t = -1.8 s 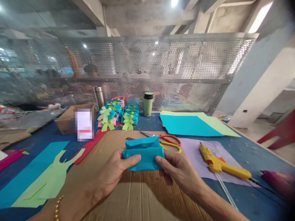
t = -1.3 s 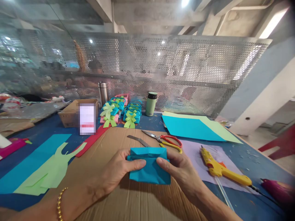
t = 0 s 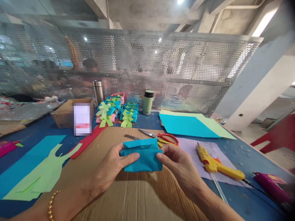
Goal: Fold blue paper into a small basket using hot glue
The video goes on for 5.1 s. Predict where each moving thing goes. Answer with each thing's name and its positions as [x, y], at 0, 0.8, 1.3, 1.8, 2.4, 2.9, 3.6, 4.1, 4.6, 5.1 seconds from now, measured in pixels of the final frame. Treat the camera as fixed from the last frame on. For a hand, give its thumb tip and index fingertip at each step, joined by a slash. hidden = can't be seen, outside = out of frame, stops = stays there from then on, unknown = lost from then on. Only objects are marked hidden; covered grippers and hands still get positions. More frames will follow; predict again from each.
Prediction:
folded blue paper basket: [142, 155] [147, 150] [148, 150] [147, 151] [145, 153] [147, 159] [148, 157] [148, 158] [146, 161] [144, 161]
left hand: [142, 153]/[141, 145] [142, 150]/[146, 153] [144, 155]/[148, 158] [145, 161]/[145, 159] [141, 149]/[142, 147] [141, 148]/[143, 145] [137, 149]/[135, 149] [138, 152]/[141, 152] [139, 154]/[140, 157] [139, 152]/[132, 131]
right hand: [157, 152]/[161, 157] [160, 147]/[165, 151] [161, 145]/[166, 152] [161, 147]/[167, 153] [158, 149]/[162, 154] [153, 156]/[151, 155] [154, 153]/[152, 155] [154, 155]/[153, 157] [152, 159]/[149, 160] [153, 159]/[149, 158]

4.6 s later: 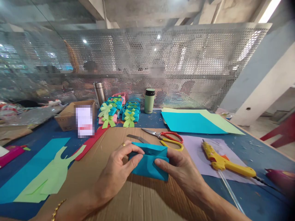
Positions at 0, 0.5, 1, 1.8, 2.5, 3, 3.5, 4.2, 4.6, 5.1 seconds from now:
folded blue paper basket: [150, 161] [148, 161] [146, 163] [146, 168] [141, 164] [142, 166] [143, 172] [146, 174] [145, 173] [146, 169]
left hand: [142, 154]/[143, 157] [142, 153]/[134, 131] [141, 151]/[145, 152] [144, 156]/[139, 162] [142, 155]/[143, 149] [144, 159]/[142, 153] [145, 163]/[143, 157] [147, 165]/[145, 159] [146, 164]/[147, 158] [147, 163]/[148, 155]
right hand: [156, 160]/[153, 160] [156, 159]/[152, 158] [153, 161]/[153, 164] [150, 163]/[148, 158] [158, 143]/[157, 151] [179, 132]/[176, 135] unknown

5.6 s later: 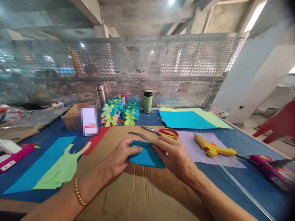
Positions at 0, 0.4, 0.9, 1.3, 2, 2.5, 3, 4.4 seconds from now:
folded blue paper basket: [146, 155] [143, 154] [144, 153] [143, 154] [142, 154] [143, 153] [145, 155] [148, 165]
left hand: [146, 150]/[146, 145] [140, 146]/[142, 143] [138, 146]/[141, 139] [141, 143]/[141, 142] [140, 141]/[140, 139] [142, 142]/[141, 139] [144, 144]/[142, 139] [148, 153]/[142, 160]
right hand: [154, 145]/[148, 143] [155, 149]/[144, 145] [158, 149]/[146, 142] [156, 148]/[146, 143] [155, 152]/[143, 147] [154, 143]/[153, 153] [151, 148]/[153, 158] [150, 155]/[153, 163]

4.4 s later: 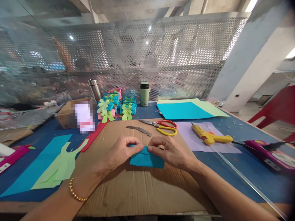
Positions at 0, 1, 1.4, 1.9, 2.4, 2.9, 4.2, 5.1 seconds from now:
folded blue paper basket: [147, 157] [147, 155] [142, 149] [143, 150] [144, 150] [146, 153] [151, 146] [150, 147]
left hand: [146, 145]/[141, 153] [147, 146]/[141, 152] [145, 142]/[140, 147] [145, 142]/[139, 147] [145, 142]/[140, 148] [146, 145]/[141, 151] [143, 136]/[143, 144] [146, 140]/[147, 143]
right hand: [148, 147]/[152, 155] [149, 146]/[152, 153] [155, 131]/[155, 142] [151, 139]/[157, 148] [147, 145]/[156, 150] [147, 149]/[153, 152] [152, 139]/[156, 146] [151, 140]/[154, 146]

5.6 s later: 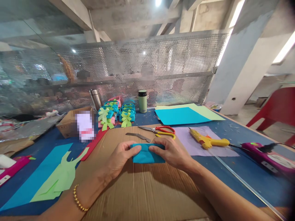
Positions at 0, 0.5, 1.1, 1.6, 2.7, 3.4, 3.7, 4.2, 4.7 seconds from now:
folded blue paper basket: [147, 153] [146, 155] [149, 156] [146, 155] [146, 157] [149, 151] [145, 151] [144, 150] [131, 141]
left hand: [144, 147]/[141, 153] [143, 147]/[138, 154] [146, 152]/[141, 153] [143, 151]/[139, 154] [141, 153]/[134, 156] [138, 148]/[135, 151] [139, 147]/[135, 151] [137, 146]/[134, 151] [126, 136]/[122, 142]
right hand: [149, 147]/[153, 153] [148, 147]/[153, 153] [147, 149]/[151, 155] [149, 145]/[155, 153] [150, 148]/[156, 155] [150, 143]/[160, 148] [150, 144]/[162, 149] [151, 144]/[162, 149] [157, 135]/[160, 141]

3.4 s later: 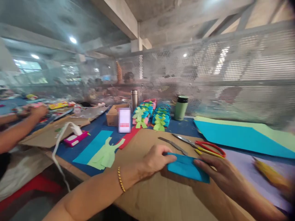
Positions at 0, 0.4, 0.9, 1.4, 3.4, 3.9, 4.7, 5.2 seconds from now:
folded blue paper basket: [187, 168] [182, 166] [182, 165] [168, 149] [182, 168] stops
long blue paper strip: [94, 147] [94, 147] [94, 147] [94, 147] [94, 147] [93, 138] [91, 119] [168, 182]
left hand: [175, 159]/[170, 161] [177, 158]/[171, 161] [175, 157]/[169, 160] [161, 142]/[156, 146] [94, 143]/[85, 147] unknown
right hand: [191, 160]/[202, 170] [191, 161]/[206, 173] [191, 161]/[207, 173] [200, 153]/[202, 162] unknown

